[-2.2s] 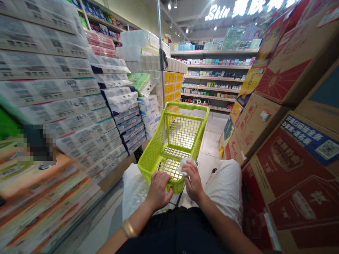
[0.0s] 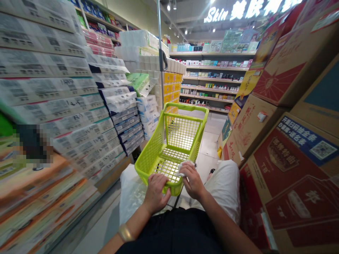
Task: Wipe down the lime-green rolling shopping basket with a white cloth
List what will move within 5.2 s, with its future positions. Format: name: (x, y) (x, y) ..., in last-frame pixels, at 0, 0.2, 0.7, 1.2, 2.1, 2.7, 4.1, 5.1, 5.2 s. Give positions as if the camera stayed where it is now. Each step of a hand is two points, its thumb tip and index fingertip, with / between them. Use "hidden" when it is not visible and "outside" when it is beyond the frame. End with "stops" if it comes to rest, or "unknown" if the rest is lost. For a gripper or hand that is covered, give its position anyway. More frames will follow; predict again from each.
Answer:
lime-green rolling shopping basket: (172, 147) (172, 148) (173, 147) (174, 149) (181, 147) stops
white cloth: (184, 167) (186, 160) (184, 166) (182, 172) (178, 163) (180, 160) (164, 176) (176, 163) (176, 163)
left hand: (169, 188)/(169, 185) (169, 188)/(170, 185) (166, 184)/(167, 184) (163, 183)/(164, 188) (165, 169)/(167, 164) (173, 177)/(170, 174) (162, 172)/(159, 176) stops
right hand: (183, 176)/(178, 176) (188, 162)/(183, 163) (182, 175)/(178, 176) (179, 181)/(175, 181) (176, 173)/(169, 167) (181, 170)/(174, 164) (166, 178)/(159, 175) (176, 174)/(167, 167) (175, 174)/(166, 167)

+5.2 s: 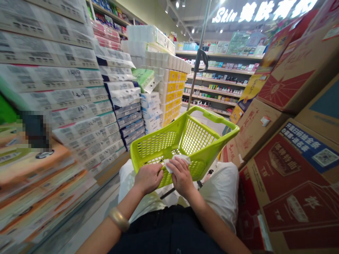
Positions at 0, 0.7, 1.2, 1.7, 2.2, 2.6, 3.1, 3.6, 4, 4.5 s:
white cloth: (177, 161) (178, 161) (175, 161) (203, 148) (189, 154) (188, 154) (203, 147) (197, 149) (196, 152) (208, 148)
right hand: (176, 171)/(167, 163) (172, 170)/(169, 159) (167, 166)/(167, 159) (193, 150)/(192, 153) (179, 156)/(180, 159) (178, 156)/(178, 159) (190, 148)/(190, 152) (187, 152)/(187, 154) (184, 155)/(182, 156) (197, 149)/(196, 151)

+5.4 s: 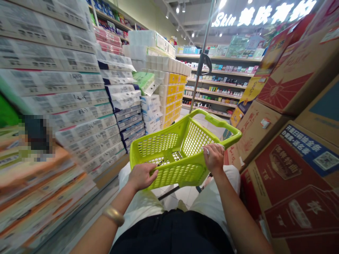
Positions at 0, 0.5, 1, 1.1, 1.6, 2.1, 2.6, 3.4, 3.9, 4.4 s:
lime-green rolling shopping basket: (182, 150) (181, 149) (179, 151) (180, 151) (179, 150) (178, 150) stops
white cloth: (212, 147) (195, 154) (214, 148) (208, 152) (204, 156) (183, 167) (201, 159) (193, 166) (177, 158) (193, 153)
left hand: (157, 170)/(154, 173) (170, 167)/(171, 158) (171, 170)/(172, 161) (171, 170)/(172, 161) (170, 169)/(171, 162) (169, 170)/(171, 161) (168, 169)/(170, 161) (168, 169)/(169, 160) (167, 170)/(167, 164) (169, 170)/(170, 162)
right hand: (204, 148)/(202, 148) (185, 155)/(183, 154) (209, 153)/(212, 143) (199, 158)/(205, 147) (198, 163)/(201, 152) (186, 174)/(181, 165) (199, 163)/(205, 154) (193, 169)/(195, 159) (173, 168)/(168, 160) (187, 158)/(184, 153)

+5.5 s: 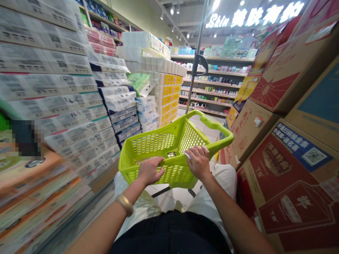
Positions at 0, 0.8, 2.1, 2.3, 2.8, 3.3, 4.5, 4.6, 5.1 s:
lime-green rolling shopping basket: (173, 150) (174, 150) (176, 147) (177, 148) (180, 146) (186, 143) (170, 141) stops
white cloth: (195, 151) (216, 146) (230, 143) (229, 151) (225, 151) (217, 158) (168, 147) (167, 146) (194, 132)
left hand: (163, 167)/(164, 160) (158, 158)/(160, 155) (190, 168)/(196, 152) (190, 168)/(196, 152) (188, 163)/(197, 149) (186, 156)/(192, 148) (160, 146)/(161, 152) (161, 146)/(162, 153) (170, 145)/(166, 151)
right hand: (189, 155)/(186, 153) (212, 145)/(211, 145) (230, 143)/(224, 142) (226, 149)/(219, 150) (224, 151)/(218, 152) (214, 157)/(208, 154) (171, 148)/(166, 145) (168, 146)/(164, 145) (192, 131)/(189, 136)

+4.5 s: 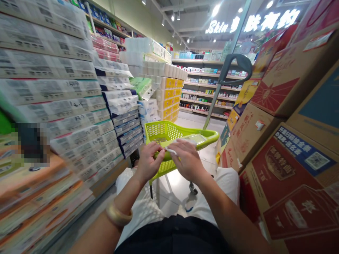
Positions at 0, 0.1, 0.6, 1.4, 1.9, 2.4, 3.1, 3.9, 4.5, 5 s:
white cloth: (172, 151) (171, 150) (197, 136) (185, 137) (188, 136) (184, 147) (192, 148) (176, 145) (208, 139) (203, 143)
left hand: (164, 150)/(164, 156) (165, 150)/(165, 157) (173, 149)/(170, 155) (175, 151)/(168, 159) (172, 152)/(166, 158) (172, 152)/(166, 159) (172, 152)/(165, 159) (172, 152)/(167, 158) (172, 152)/(166, 159) (156, 147)/(155, 150)
right hand: (174, 152)/(169, 148) (171, 150)/(167, 149) (195, 135)/(192, 139) (184, 136)/(188, 144) (186, 135)/(189, 144) (186, 149)/(180, 145) (194, 153)/(188, 145) (178, 145)/(172, 146) (210, 135)/(207, 143) (205, 142)/(203, 149)

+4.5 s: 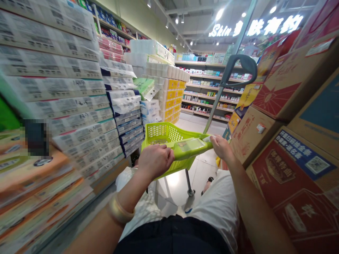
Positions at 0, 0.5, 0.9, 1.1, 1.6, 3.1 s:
white cloth: (209, 140) (204, 144) (200, 153) (194, 158) (209, 161) (199, 130)
left hand: (173, 152)/(167, 158) (158, 146)/(156, 149) (145, 138)/(149, 127) (158, 140)/(161, 128) (191, 158)/(192, 156) (183, 162)/(176, 167)
right hand: (211, 136)/(208, 144) (206, 143)/(203, 149) (201, 154)/(195, 151) (196, 161)/(189, 154) (210, 166)/(203, 157) (199, 134)/(213, 117)

